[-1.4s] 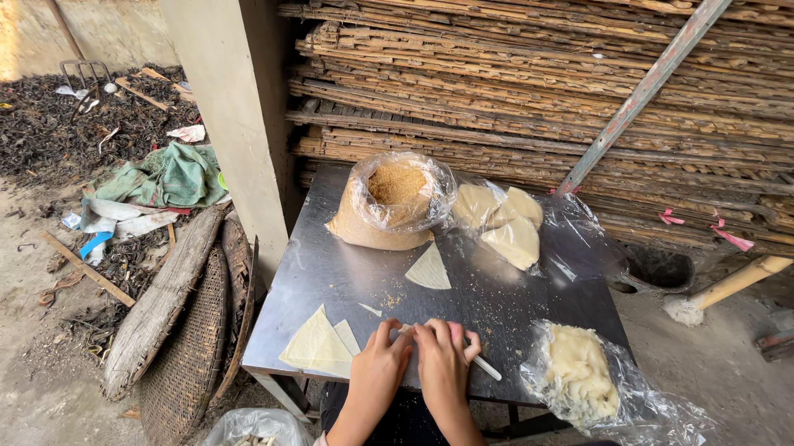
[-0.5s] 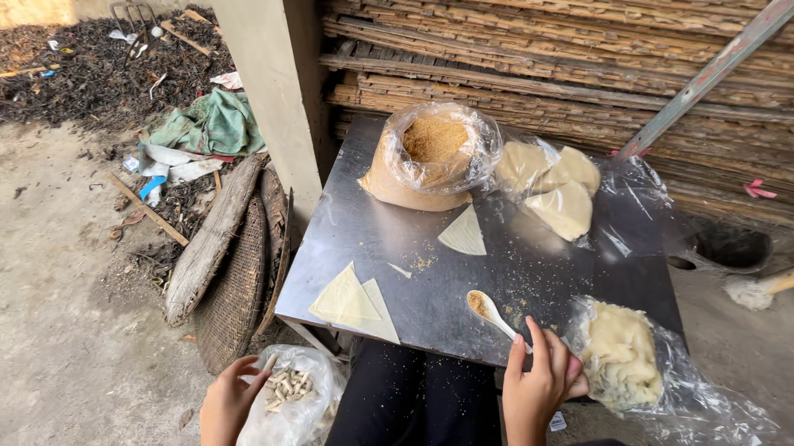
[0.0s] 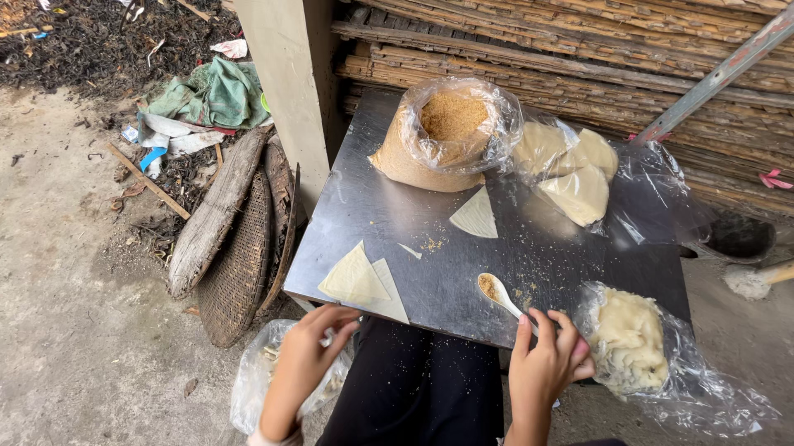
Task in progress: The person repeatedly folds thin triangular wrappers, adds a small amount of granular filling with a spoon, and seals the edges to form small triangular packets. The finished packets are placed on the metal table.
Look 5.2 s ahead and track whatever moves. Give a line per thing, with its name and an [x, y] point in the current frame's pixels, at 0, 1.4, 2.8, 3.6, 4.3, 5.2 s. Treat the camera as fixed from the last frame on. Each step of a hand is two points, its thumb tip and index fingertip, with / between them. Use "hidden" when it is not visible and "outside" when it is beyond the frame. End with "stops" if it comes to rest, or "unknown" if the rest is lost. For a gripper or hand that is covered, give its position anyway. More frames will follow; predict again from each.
white soup spoon: [500, 295] [532, 322] [489, 326] [538, 299] [548, 311] [548, 311]
thin triangular wrapper: [476, 216] [487, 203] [465, 309] [468, 311] [465, 308] [466, 300]
left hand: [355, 329]/[353, 318] [468, 204]/[474, 196] [445, 336]/[447, 325] [448, 337]/[445, 327] [445, 339]/[447, 324] [450, 320]/[448, 312]
right hand: [522, 320]/[531, 315] [543, 340]/[545, 340] [496, 349]/[493, 329] [520, 323]/[534, 309] [457, 350]/[464, 323] [452, 324]/[459, 312]

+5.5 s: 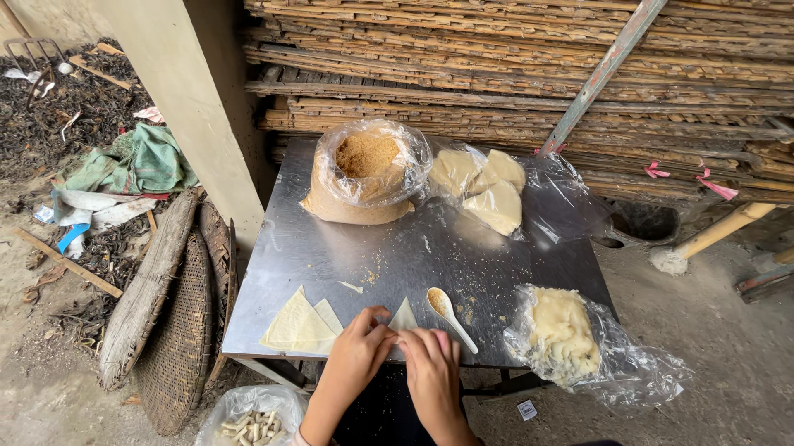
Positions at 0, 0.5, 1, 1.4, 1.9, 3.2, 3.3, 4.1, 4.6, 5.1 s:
white soup spoon: [448, 315] [448, 315] [448, 315] [448, 315] [448, 315] [448, 315] [448, 315] [443, 317] [448, 290] [452, 286]
thin triangular wrapper: [402, 323] [403, 324] [402, 322] [401, 318] [402, 316] [397, 303] [396, 303] [408, 289] [245, 412] hidden
left hand: [393, 340]/[389, 335] [394, 341]/[392, 333] [394, 337]/[395, 326] [394, 336]/[396, 322] [395, 332]/[396, 316] [392, 329]/[396, 309] [392, 330]/[396, 309] [401, 296]/[404, 280] [245, 425]/[242, 403] [221, 390]/[215, 381]
right hand: [397, 345]/[404, 328] [400, 343]/[403, 329] [404, 338]/[403, 325] [405, 337]/[401, 325] [401, 330]/[402, 317] [407, 311]/[403, 300] [403, 309]/[403, 293] [458, 336]/[469, 309] [466, 310]/[479, 292] [462, 317]/[466, 300]

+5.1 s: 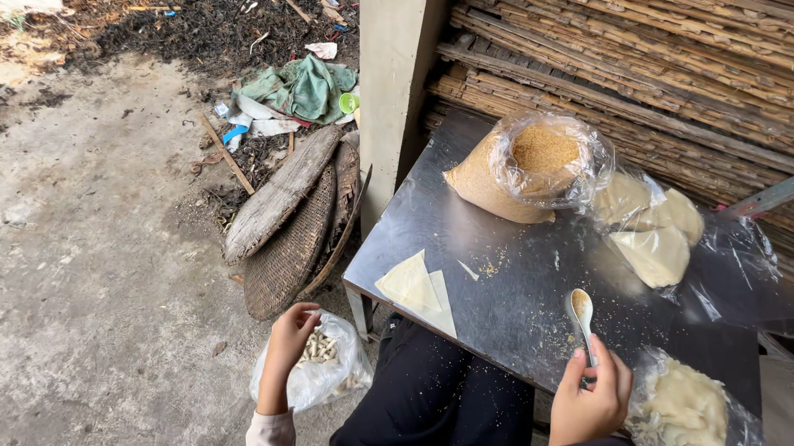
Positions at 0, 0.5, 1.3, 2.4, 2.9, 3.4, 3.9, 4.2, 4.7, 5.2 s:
thin triangular wrapper: [407, 282] [407, 282] [472, 317] [538, 266] [555, 260] stops
thin triangular wrapper: [438, 305] [438, 305] [438, 305] [439, 309] [465, 321] [526, 271] [529, 279] [524, 283] [532, 276] [532, 276]
thin triangular wrapper: hidden hidden [410, 277] [410, 277] [410, 277] [409, 281] [411, 282] [408, 283] [409, 275] [481, 278]
left hand: [319, 314]/[315, 304] [397, 289]/[385, 257] [465, 316]/[476, 306] [426, 302]/[431, 286] [450, 317]/[457, 291] [402, 320]/[408, 298] [391, 306]/[393, 287] [389, 297]/[388, 290] [396, 291]/[393, 285] [401, 298]/[401, 282]
right hand: [580, 353]/[594, 339] [497, 326]/[498, 313] [471, 308]/[474, 295] [519, 297]/[527, 278] [472, 318]/[478, 313] [531, 288]/[531, 274] [537, 303]/[538, 297] [534, 316]/[537, 294] [401, 316]/[409, 294] [500, 270]/[493, 270]

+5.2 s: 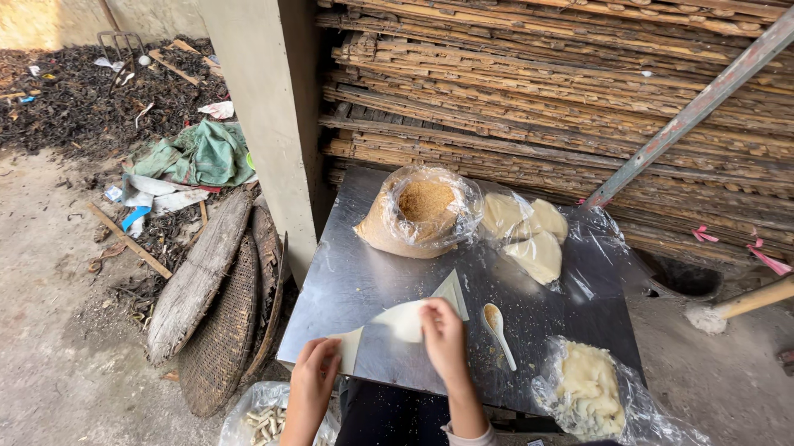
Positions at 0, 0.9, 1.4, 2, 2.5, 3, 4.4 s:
thin triangular wrapper: [404, 320] [439, 326] [448, 323] [442, 328] [441, 332] [444, 317] [444, 317]
thin triangular wrapper: [347, 349] [345, 345] [344, 347] [352, 349] [378, 358] [423, 341] [444, 336]
left hand: [338, 357]/[336, 342] [336, 358]/[329, 341] [332, 380]/[345, 344] [350, 368]/[353, 352] [375, 377]/[385, 361] [411, 340]/[412, 331] [430, 364]/[434, 353]
right hand: [420, 307]/[415, 307] [453, 349]/[456, 354] [446, 334]/[448, 335] [422, 353]/[435, 347] [428, 362]/[437, 340] [430, 341]/[428, 332] [459, 365]/[458, 357]

